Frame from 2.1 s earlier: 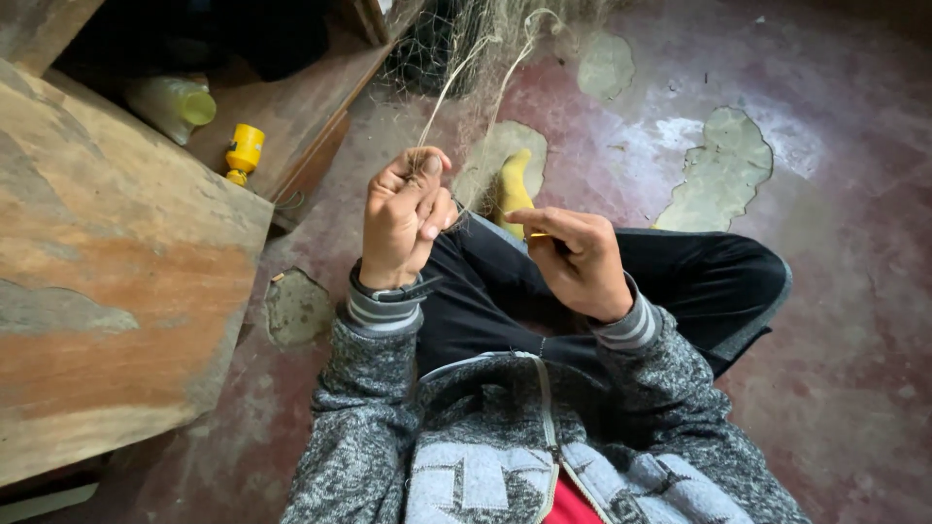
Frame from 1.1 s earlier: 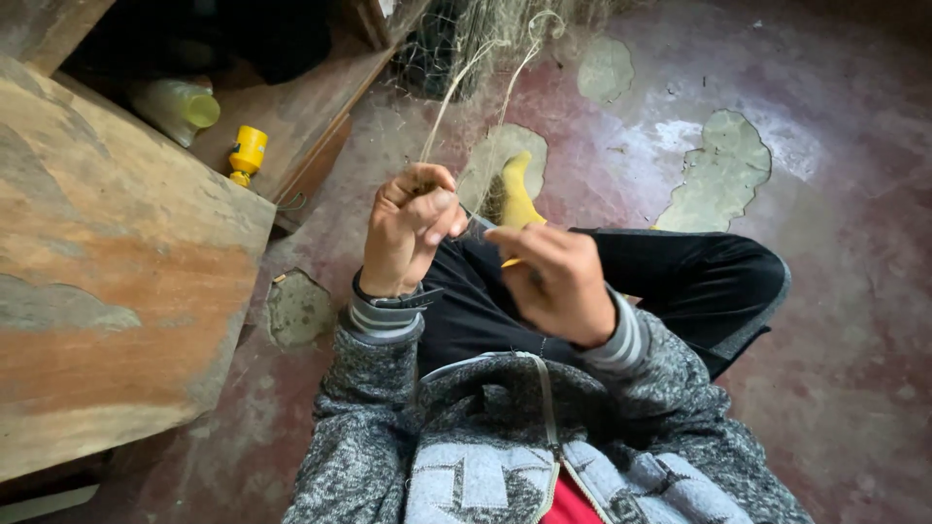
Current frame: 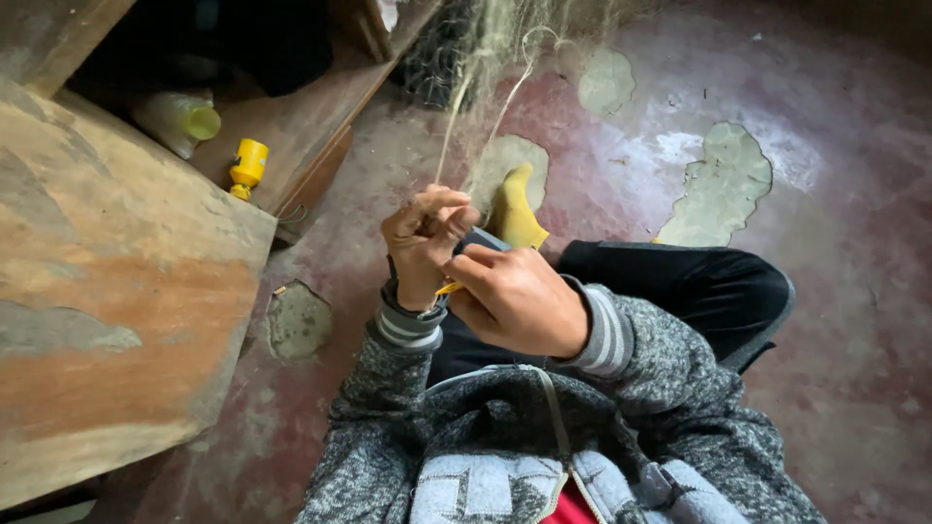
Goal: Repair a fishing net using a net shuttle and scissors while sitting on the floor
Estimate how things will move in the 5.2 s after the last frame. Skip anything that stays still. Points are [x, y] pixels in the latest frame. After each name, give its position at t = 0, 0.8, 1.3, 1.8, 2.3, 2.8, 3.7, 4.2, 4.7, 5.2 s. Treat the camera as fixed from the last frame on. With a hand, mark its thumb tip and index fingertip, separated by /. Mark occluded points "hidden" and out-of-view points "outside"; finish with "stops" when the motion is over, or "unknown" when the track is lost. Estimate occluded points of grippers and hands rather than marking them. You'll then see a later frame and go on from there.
beige fishing net: [492, 65] [484, 57] [483, 56] [491, 51] [495, 53] [496, 54] [486, 60] [499, 54] [511, 54] [505, 62]
orange net shuttle: [450, 288] [508, 124] [522, 158] [470, 145] [482, 158] [493, 164] [511, 156] [535, 177] [522, 229] [545, 155]
left hand: [482, 213]/[464, 198] [428, 179]/[437, 191] [433, 171]/[442, 170] [437, 167]/[446, 170] [440, 167]/[451, 173] [449, 170]/[456, 182] [449, 182]/[454, 184] [461, 173]/[471, 167] [479, 174]/[487, 179] [461, 173]/[484, 173]
right hand: [455, 294]/[454, 287] [517, 134]/[503, 138] [529, 152]/[507, 146] [489, 141]/[471, 141] [474, 156]/[461, 146] [477, 172]/[463, 172] [499, 174]/[487, 159] [511, 192]/[502, 182] [509, 240]/[490, 230] [526, 151]/[506, 134]

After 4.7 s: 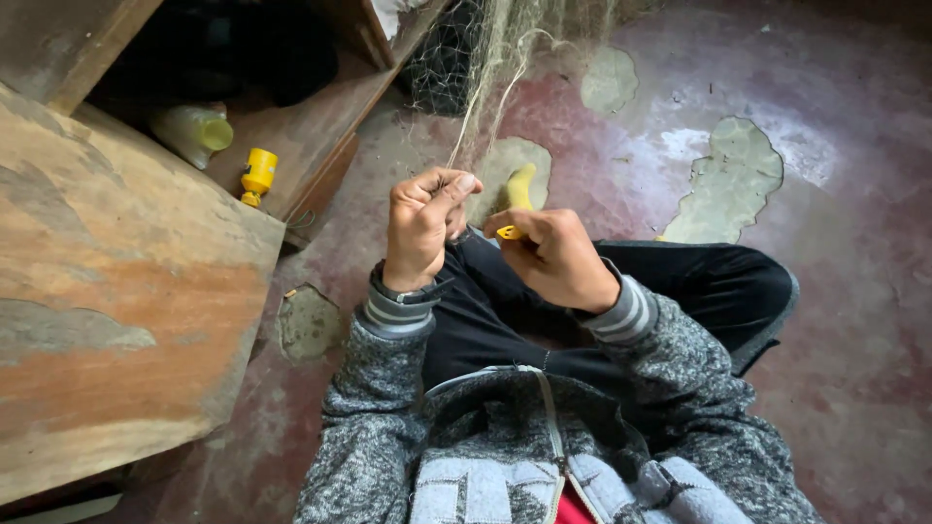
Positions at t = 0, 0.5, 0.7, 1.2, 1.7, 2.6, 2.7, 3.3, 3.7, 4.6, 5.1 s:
beige fishing net: [495, 61] [488, 69] [493, 71] [503, 77] [543, 66] [522, 77] [511, 86] [497, 72] [505, 57] [482, 68] [484, 68]
orange net shuttle: [511, 231] [533, 159] [544, 169] [569, 193] [585, 191] [582, 218] [587, 221] [551, 199] [555, 172] [516, 200] [527, 172]
left hand: [469, 178]/[478, 184] [450, 178]/[472, 177] [430, 175]/[452, 160] [422, 180]/[445, 169] [472, 190]/[489, 184] [456, 226]/[465, 231] [441, 227]/[453, 232] [418, 220]/[441, 216] [417, 201]/[446, 199] [397, 197]/[433, 199] [406, 203]/[437, 205]
right hand: [499, 242]/[479, 233] [513, 155]/[496, 139] [493, 165]/[489, 159] [539, 195]/[537, 187] [554, 191]/[553, 185] [594, 182]/[569, 164] [611, 193]/[575, 171] [548, 204]/[526, 177] [538, 167]/[529, 144] [485, 206]/[487, 207] [503, 174]/[496, 156]

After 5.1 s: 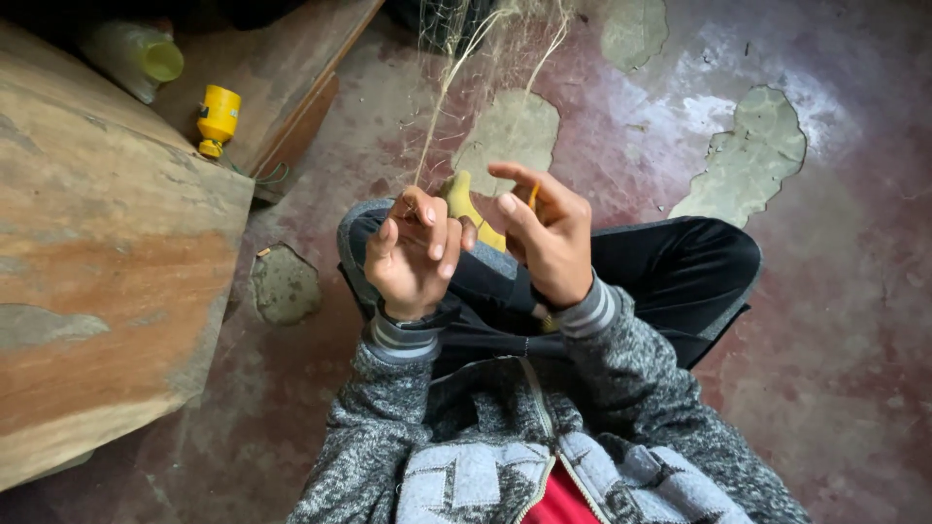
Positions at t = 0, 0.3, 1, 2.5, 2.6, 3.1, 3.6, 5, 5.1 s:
beige fishing net: [492, 58] [474, 62] [475, 66] [476, 83] [477, 83] [485, 85] [485, 91] [508, 92] [505, 92]
orange net shuttle: [533, 196] [531, 190] [523, 223] [519, 244] [521, 245] [524, 248] [542, 256] [579, 234] [579, 237]
left hand: [387, 222]/[424, 223] [377, 221]/[415, 217] [416, 233]/[423, 216] [464, 254]/[430, 232] [471, 254]/[431, 232] [477, 237]/[434, 232] [469, 254]/[428, 248] [463, 260]/[432, 255] [448, 256]/[427, 251]
right hand: [505, 197]/[497, 171] [491, 198]/[489, 193] [484, 239]/[479, 234] [482, 260]/[477, 257] [481, 260]/[479, 257] [487, 261]/[482, 255] [512, 258]/[518, 217] [551, 232]/[544, 220] [553, 233]/[546, 221]

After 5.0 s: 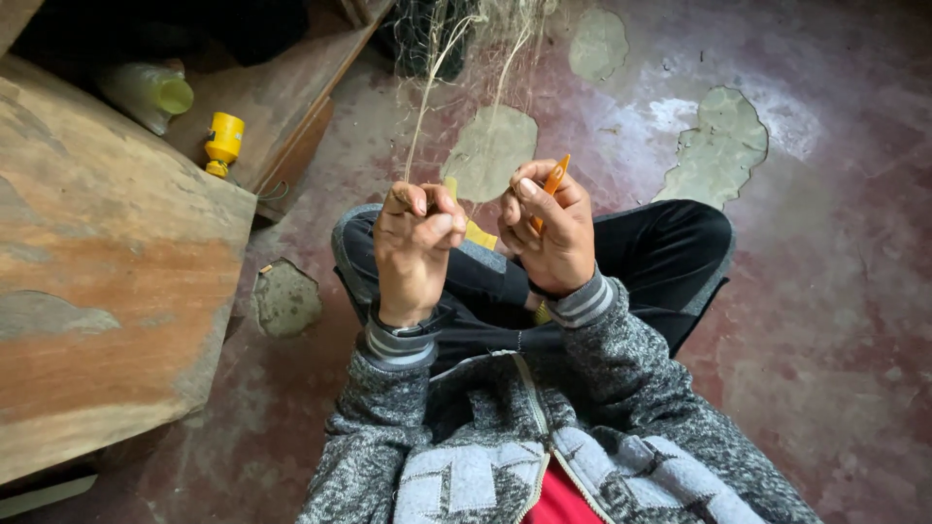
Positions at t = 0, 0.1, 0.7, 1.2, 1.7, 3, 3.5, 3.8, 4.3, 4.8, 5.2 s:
beige fishing net: [473, 61] [471, 61] [462, 72] [453, 80] [434, 73] [412, 13] outside outside outside outside outside
orange net shuttle: [550, 189] [550, 193] [554, 201] [554, 200] [533, 247] [601, 398] stops
black-handled scissors: hidden hidden hidden hidden [524, 199] [536, 193] [553, 187] [568, 182] [610, 167] [479, 99] [512, 121]
left hand: [447, 214]/[419, 213] [433, 211]/[415, 211] [418, 216]/[415, 226] [385, 234]/[398, 240] [371, 227]/[383, 229] [325, 164]/[350, 158] [276, 162]/[331, 161] [282, 167]/[336, 164] [410, 154]/[435, 141] [403, 159]/[418, 155] [379, 151]/[394, 158]
right hand: [523, 186]/[517, 178] [526, 188]/[519, 179] [537, 190]/[531, 180] [527, 199]/[524, 191] [527, 241]/[507, 243] [531, 151]/[527, 157] [492, 341]/[474, 356] [515, 360]/[489, 352] [628, 240]/[588, 177] [509, 166]/[463, 106] [543, 189]/[490, 143]

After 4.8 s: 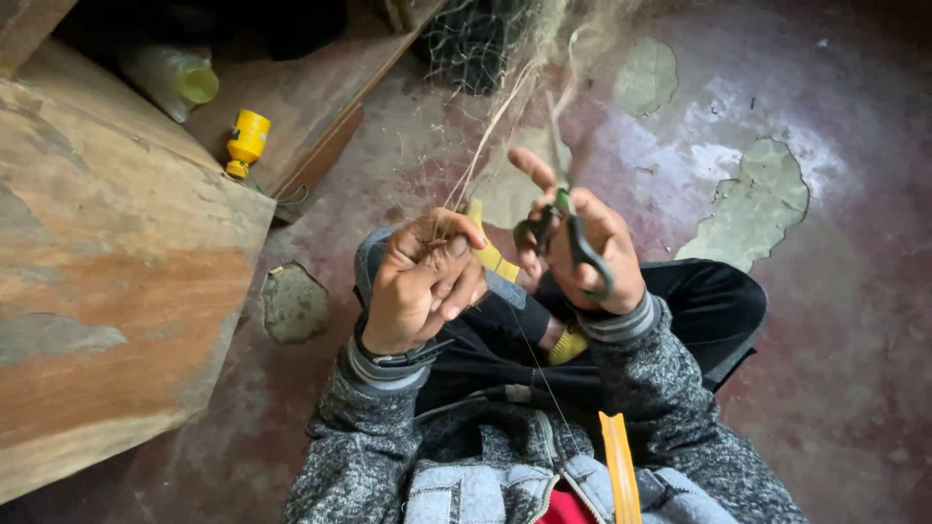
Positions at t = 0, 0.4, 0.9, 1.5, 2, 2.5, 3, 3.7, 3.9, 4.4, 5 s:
beige fishing net: [536, 76] [546, 80] [546, 81] [563, 83] [540, 94] [539, 107] [531, 110] [529, 110] [528, 110] [529, 109] [512, 105]
black-handled scissors: [564, 204] [586, 212] [582, 210] [575, 218] [636, 264] [618, 246] [602, 253] [581, 260] [575, 262] [579, 264] [657, 187]
left hand: [465, 243]/[482, 242] [443, 239]/[458, 246] [436, 248]/[456, 256] [457, 258]/[467, 267] [455, 264]/[474, 272] [456, 278]/[473, 285] [457, 286]/[473, 292] [453, 288]/[473, 294] [452, 286]/[471, 296] [448, 291]/[469, 298] [427, 282]/[449, 289]
right hand: [589, 285]/[544, 207] [612, 297]/[555, 227] [607, 276]/[562, 227] [593, 285]/[567, 235] [647, 270]/[657, 248] [652, 236]/[634, 218] [634, 248]/[619, 225] [616, 257]/[594, 231] [614, 259]/[588, 234] [613, 263]/[595, 236] [673, 222]/[671, 172]

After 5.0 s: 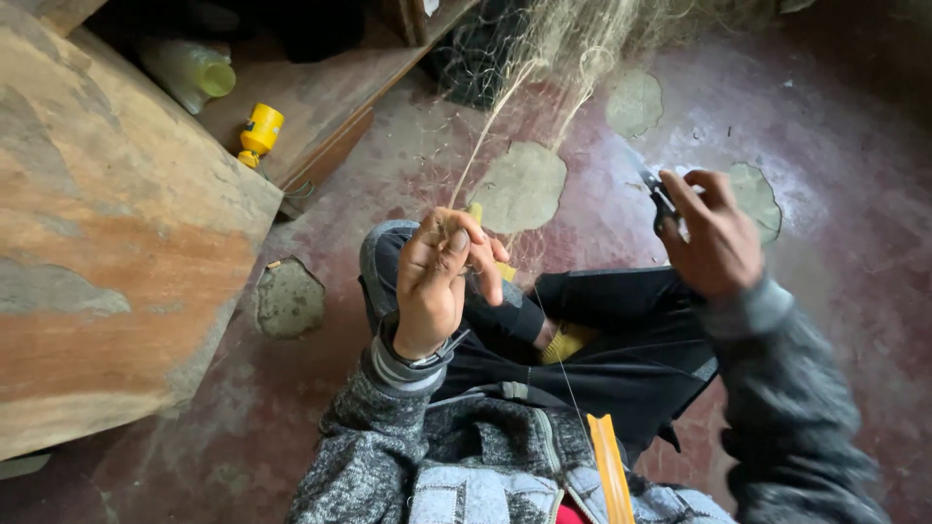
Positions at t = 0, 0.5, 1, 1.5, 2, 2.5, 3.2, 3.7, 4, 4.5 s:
beige fishing net: [548, 76] [529, 69] [533, 73] [529, 76] [511, 74] [524, 76] [526, 79] [534, 84] stops
orange net shuttle: [610, 469] [610, 469] [601, 440] [597, 470] stops
black-handled scissors: [654, 185] [567, 226] [567, 208] [570, 230] [551, 221] [556, 277] [564, 273] [562, 277] [559, 276] [560, 289]
left hand: [460, 235]/[478, 245] [432, 231]/[453, 242] [428, 217]/[451, 231] [428, 222]/[450, 246] [409, 222]/[433, 247] [424, 229]/[449, 250] [442, 230]/[468, 250] [444, 239]/[470, 258] stops
right hand: [667, 219]/[666, 172] [574, 238]/[577, 240] [604, 399]/[596, 374] [572, 244]/[579, 222] [570, 216]/[569, 209] [561, 313]/[564, 262] [598, 299]/[590, 261] [594, 297]/[589, 265] [592, 301]/[585, 266] [591, 317]/[588, 282]

